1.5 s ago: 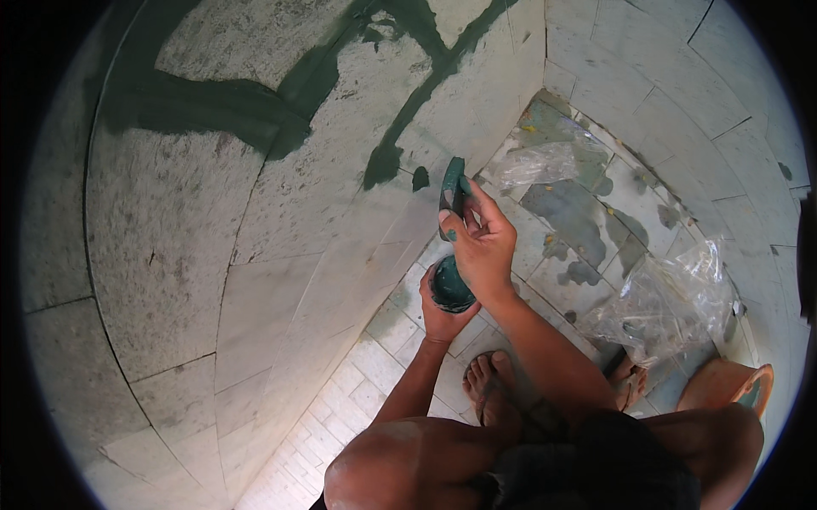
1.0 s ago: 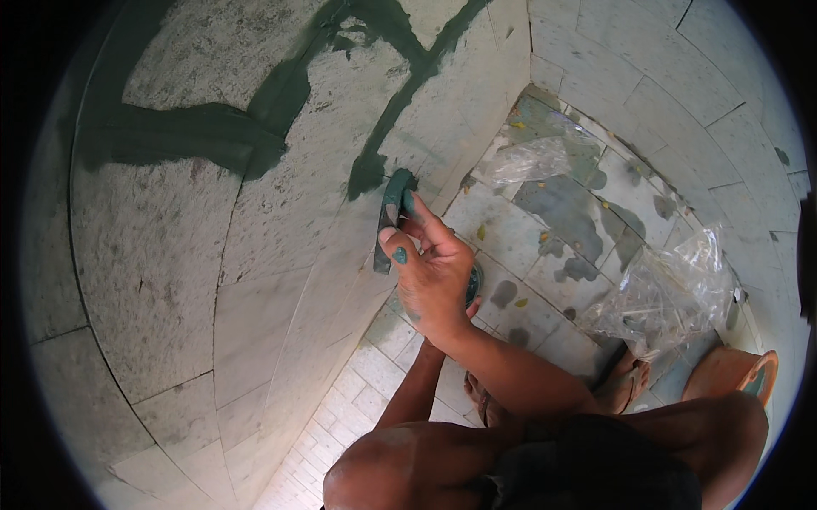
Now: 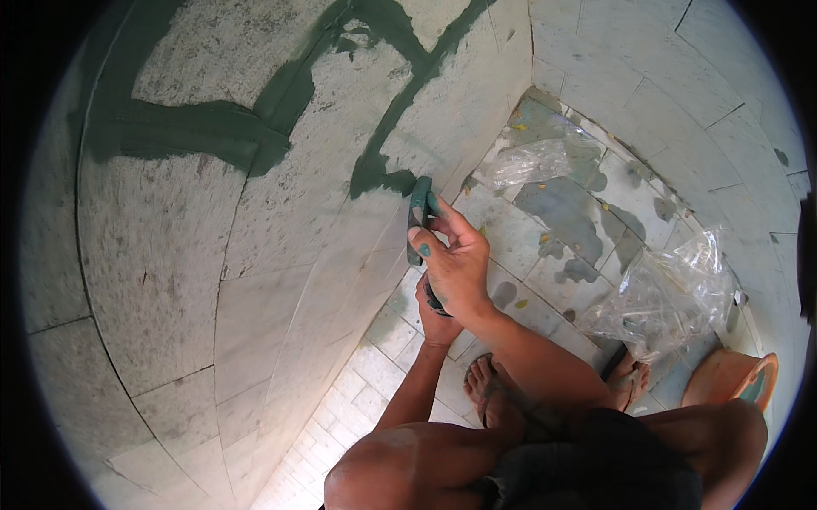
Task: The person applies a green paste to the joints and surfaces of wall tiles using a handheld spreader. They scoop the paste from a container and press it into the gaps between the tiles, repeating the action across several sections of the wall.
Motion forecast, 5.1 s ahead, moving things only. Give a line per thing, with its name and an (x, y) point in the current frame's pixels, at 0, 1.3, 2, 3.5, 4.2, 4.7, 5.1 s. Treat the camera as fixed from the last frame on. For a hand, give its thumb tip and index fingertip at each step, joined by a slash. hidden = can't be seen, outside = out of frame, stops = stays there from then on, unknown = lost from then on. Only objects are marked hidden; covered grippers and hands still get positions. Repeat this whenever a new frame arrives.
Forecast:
flat paste-coated spreader: (419, 219) (424, 197) (394, 223) (336, 177) (369, 101) (377, 96) (360, 122)
small cup of green paste: (435, 296) (450, 290) hidden (459, 282) stops
right hand: (418, 231)/(430, 197) (426, 221)/(410, 191) (393, 222)/(405, 197) (351, 219)/(317, 154) (377, 135)/(367, 64) (382, 127)/(375, 58) (363, 164)/(348, 89)

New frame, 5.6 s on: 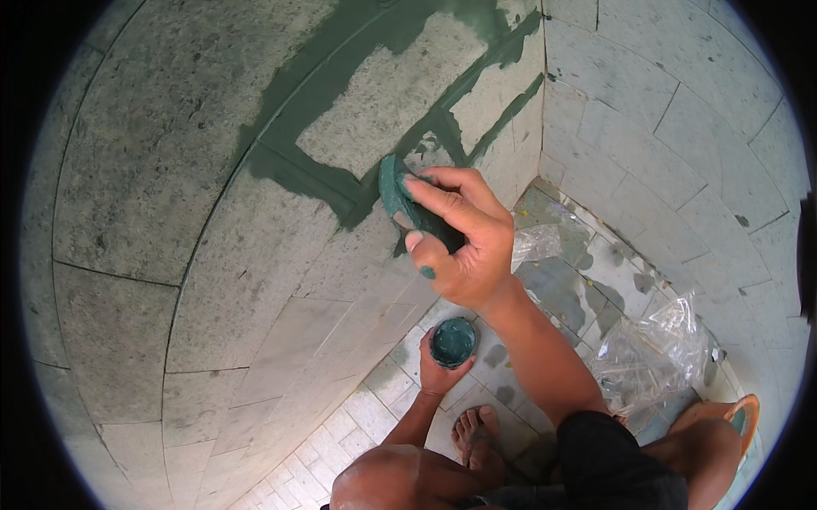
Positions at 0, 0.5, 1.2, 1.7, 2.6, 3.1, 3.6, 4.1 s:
flat paste-coated spreader: (414, 210) (454, 143) (410, 222) (459, 212) (480, 326) (481, 342) (506, 331) (508, 248)
small cup of green paste: (453, 343) (452, 343) (450, 343) (450, 344) (459, 340) (474, 341) (471, 328) (450, 334)
left hand: (474, 359)/(434, 330) (472, 359)/(433, 330) (470, 360)/(431, 331) (470, 359)/(431, 330) (478, 356)/(440, 323) (487, 355)/(457, 320) (484, 352)/(448, 318) (474, 348)/(431, 320)
right hand: (417, 234)/(412, 183) (455, 170)/(454, 125) (434, 240)/(423, 189) (487, 188)/(468, 175) (474, 326)/(485, 324) (466, 334)/(494, 336) (512, 281)/(506, 317) (528, 240)/(514, 229)

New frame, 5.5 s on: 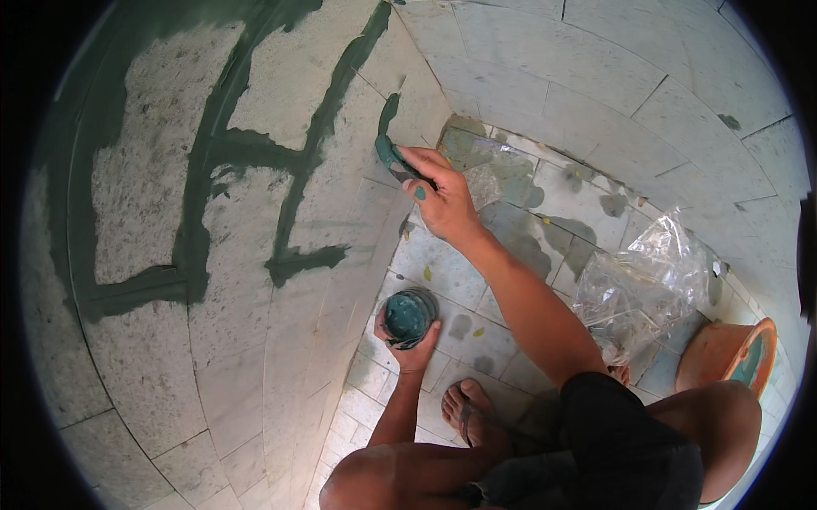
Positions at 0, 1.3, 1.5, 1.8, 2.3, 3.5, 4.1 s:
flat paste-coated spreader: (402, 164) (390, 196) (395, 168) (385, 202) (382, 225) (376, 191) (403, 129)
right hand: (409, 184)/(400, 149) (406, 214)/(390, 176) (394, 197)/(398, 156) (393, 224)/(387, 181) (394, 239)/(378, 205) (381, 218)/(380, 176) (411, 155)/(405, 118)

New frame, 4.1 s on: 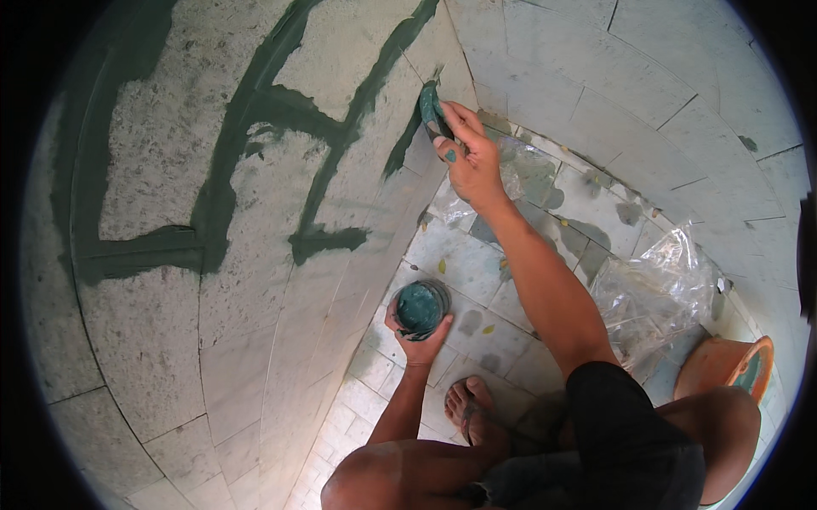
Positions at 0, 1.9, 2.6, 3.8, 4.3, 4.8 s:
flat paste-coated spreader: (434, 117) (404, 218) (437, 315) (394, 215) (406, 204) (421, 194)
small cup of green paste: (421, 309) (423, 306) (444, 309) (420, 323) stops
left hand: (451, 316)/(395, 298) (456, 314)/(400, 295) (458, 314)/(413, 300) (451, 330)/(395, 313) stops
right hand: (439, 143)/(437, 106) (414, 242)/(401, 200) (429, 322)/(451, 319) (380, 252)/(408, 196) (410, 242)/(409, 191) (424, 227)/(422, 178)

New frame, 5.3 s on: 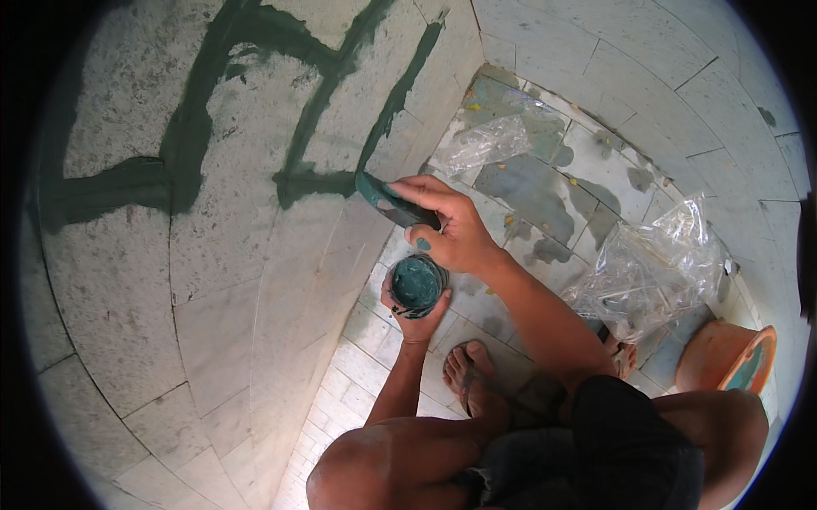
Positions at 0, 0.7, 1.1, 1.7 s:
flat paste-coated spreader: (394, 204) (462, 97) (462, 39) (471, 39)
right hand: (417, 235)/(390, 189) (469, 118)/(462, 78) (455, 54)/(463, 27) (477, 58)/(469, 25)

